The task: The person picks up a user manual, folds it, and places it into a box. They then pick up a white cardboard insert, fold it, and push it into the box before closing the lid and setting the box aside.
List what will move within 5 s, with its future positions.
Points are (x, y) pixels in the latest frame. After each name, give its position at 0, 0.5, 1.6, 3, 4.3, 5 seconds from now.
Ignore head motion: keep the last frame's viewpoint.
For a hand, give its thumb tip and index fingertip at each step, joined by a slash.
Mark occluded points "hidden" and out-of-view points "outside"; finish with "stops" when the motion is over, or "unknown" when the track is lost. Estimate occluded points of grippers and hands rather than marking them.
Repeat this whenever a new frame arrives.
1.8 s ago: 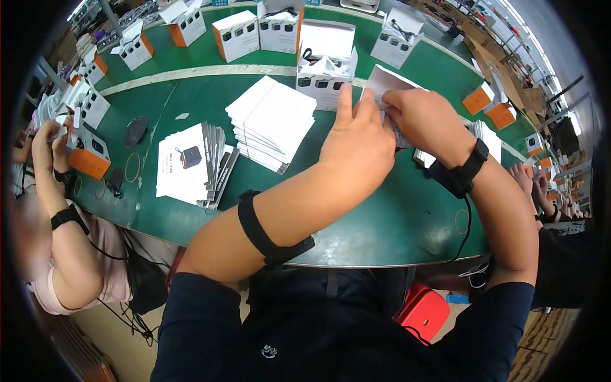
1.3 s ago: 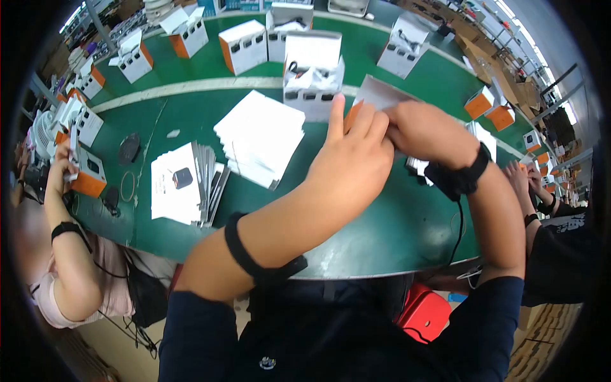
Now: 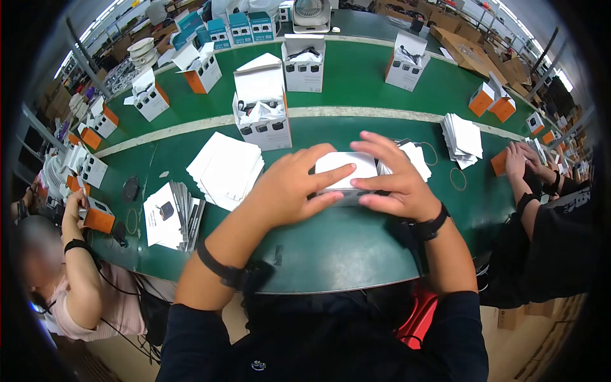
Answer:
white and orange product box: (346, 176) (371, 85) (458, 82) stops
white and orange product box: (305, 65) (305, 65) (351, 84) (300, 132) (290, 138) (286, 139)
user manual booklet: (406, 162) (402, 157) (396, 163) (329, 151) (274, 117) hidden
left hand: (337, 201)/(353, 173) (384, 86)/(374, 72) (352, 37)/(350, 29) (289, 164)/(292, 135) (294, 169)/(287, 141) (283, 166)/(279, 147)
right hand: (366, 197)/(361, 184) (402, 166)/(422, 152) (392, 191)/(405, 155) (342, 158)/(349, 147) (290, 118)/(292, 114) (289, 125)/(289, 122)

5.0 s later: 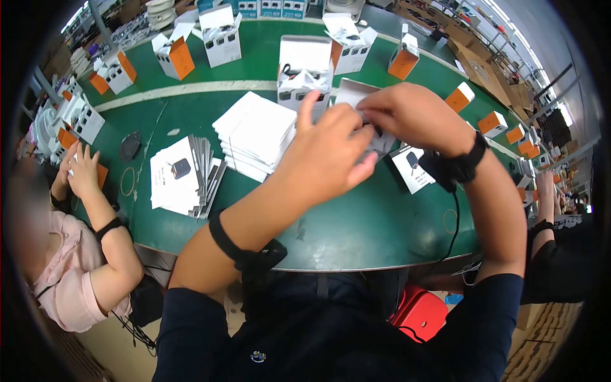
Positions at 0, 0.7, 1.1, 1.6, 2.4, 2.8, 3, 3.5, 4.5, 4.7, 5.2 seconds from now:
white and orange product box: (372, 129) (402, 172) (404, 168) (429, 82) (454, 88) stops
white and orange product box: (350, 48) (350, 48) (350, 48) (350, 48) (423, 79) (401, 128) (386, 143) (380, 136) (378, 140) (377, 140) (375, 134)
user manual booklet: (412, 166) (412, 166) (412, 166) (402, 162) (401, 159) (424, 162) (420, 167) (384, 184) (408, 117) (386, 115) (376, 125)
left hand: (362, 154)/(363, 135) (370, 179)/(383, 161) (370, 174)/(388, 156) (383, 77)/(384, 55) (423, 78)/(424, 72) (386, 127)/(395, 119) (365, 161)/(374, 150) (384, 189)/(398, 182) (373, 149)/(370, 123) (370, 158)/(368, 128) (368, 160)/(368, 133)
right hand: (375, 117)/(371, 114) (391, 165)/(396, 147) (389, 182)/(387, 169) (425, 168)/(438, 157) (419, 167)/(430, 154) (447, 164)/(444, 155) (444, 168)/(438, 151) (407, 184)/(394, 170) (425, 126)/(424, 115) (411, 119)/(407, 108) (395, 124)/(394, 120)

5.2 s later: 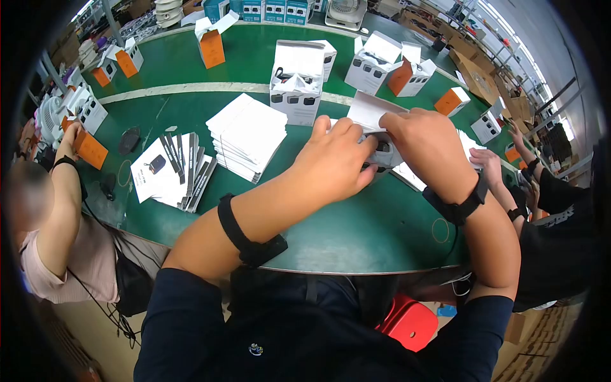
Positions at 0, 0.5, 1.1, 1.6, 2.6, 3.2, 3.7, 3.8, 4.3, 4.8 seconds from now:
white and orange product box: (377, 145) (377, 145) (375, 143) (377, 152) (369, 155) (374, 157) (374, 151) (386, 136) (424, 93) (424, 93)
white and orange product box: (211, 45) (211, 45) (211, 45) (211, 45) (211, 45) (211, 45) (211, 45) (211, 45) (211, 45) (382, 85)
user manual booklet: (419, 161) (419, 161) (419, 161) (419, 161) (419, 161) (419, 161) (419, 161) (419, 161) (402, 154) (416, 145)
left hand: (369, 169)/(371, 144) (367, 170)/(369, 145) (362, 165)/(363, 147) (364, 168)/(373, 149) (366, 132)/(366, 119) (362, 158)/(379, 147) (363, 164)/(384, 142) (373, 146)/(388, 124) (402, 74)/(406, 61) (381, 75)/(379, 74)
right hand: (397, 136)/(396, 133) (386, 137)/(386, 134) (383, 133)/(386, 137) (377, 135)/(381, 139) (385, 136)/(376, 121) (386, 166)/(382, 151) (381, 178)/(381, 154) (399, 171)/(404, 139) (415, 155)/(425, 155) (433, 139)/(433, 140)

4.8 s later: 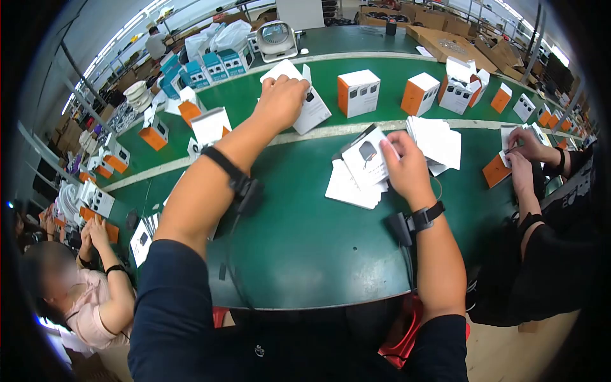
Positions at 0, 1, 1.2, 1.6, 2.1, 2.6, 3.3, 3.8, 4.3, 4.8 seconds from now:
white and orange product box: (305, 107) (241, 167) (241, 167) (241, 167) (241, 167) (241, 167) (250, 167) (244, 168) (235, 167) (240, 165)
user manual booklet: (368, 158) (336, 154) (317, 168) (311, 157) (274, 180) (248, 202) (245, 142) (206, 161) (209, 173) (215, 168)
left hand: (302, 96)/(302, 95) (318, 176)/(319, 187) (278, 180)/(282, 183) (285, 184)/(283, 183) (251, 185)/(264, 179) (218, 198)/(238, 194) (227, 185)/(216, 170) (217, 195)/(216, 184) (215, 193)/(213, 181) (220, 192)/(218, 178)
right hand: (383, 144)/(387, 144) (359, 135)/(354, 142) (361, 146)/(361, 152) (317, 160)/(314, 146) (283, 176)/(282, 168) (253, 197)/(252, 189) (249, 149)/(254, 136) (209, 155)/(213, 151) (208, 161)/(210, 159) (219, 166)/(215, 161)

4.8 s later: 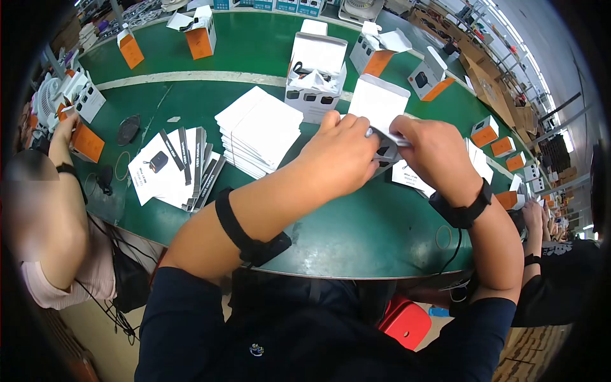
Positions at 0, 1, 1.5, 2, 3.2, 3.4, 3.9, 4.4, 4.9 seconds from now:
white and orange product box: (380, 138) (381, 143) (376, 147) (368, 152) (369, 155) (359, 151) (382, 164) (382, 157) (404, 138)
user manual booklet: (390, 138) (384, 128) (373, 128) (371, 129) hidden hidden hidden hidden hidden
left hand: (370, 165)/(370, 145) (367, 167)/(371, 145) (367, 165)/(372, 143) (360, 168)/(365, 152) (320, 172)/(329, 145) (307, 130)/(317, 125) (375, 172)/(387, 144) (362, 169)/(391, 153) (380, 153)/(397, 129)
right hand: (405, 141)/(403, 134) (406, 134)/(403, 134) (391, 136)/(388, 134) (372, 141)/(379, 147) (418, 144)/(410, 143) (408, 150)/(398, 145) (391, 152)/(387, 131) (388, 172)/(384, 153) (422, 161)/(432, 132)

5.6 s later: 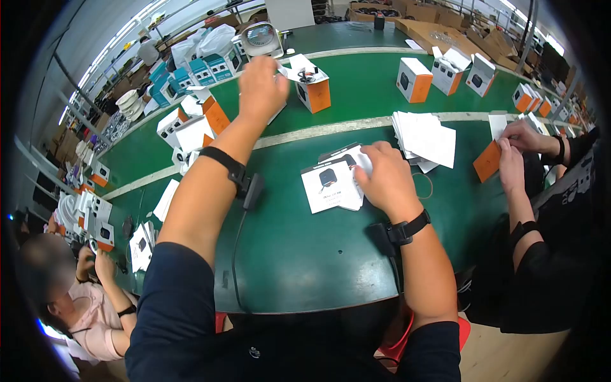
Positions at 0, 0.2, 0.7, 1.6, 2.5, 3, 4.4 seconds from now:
white and orange product box: (311, 87) (322, 82) (303, 115) (177, 209) (177, 209) (177, 209) (172, 210)
user manual booklet: (348, 167) (342, 177) (340, 178) (307, 164) (227, 238) (218, 224) (141, 207)
left hand: (283, 78)/(275, 67) (333, 88)/(329, 81) (277, 108)/(283, 97) (257, 242)/(247, 225) (255, 229)/(279, 214) (247, 206)/(245, 186) (216, 228)/(204, 204)
right hand: (352, 172)/(364, 151) (339, 191)/(358, 167) (349, 180)/(359, 166) (349, 136)/(348, 129) (298, 221)/(279, 207) (275, 207)/(287, 207) (198, 182)/(200, 174)

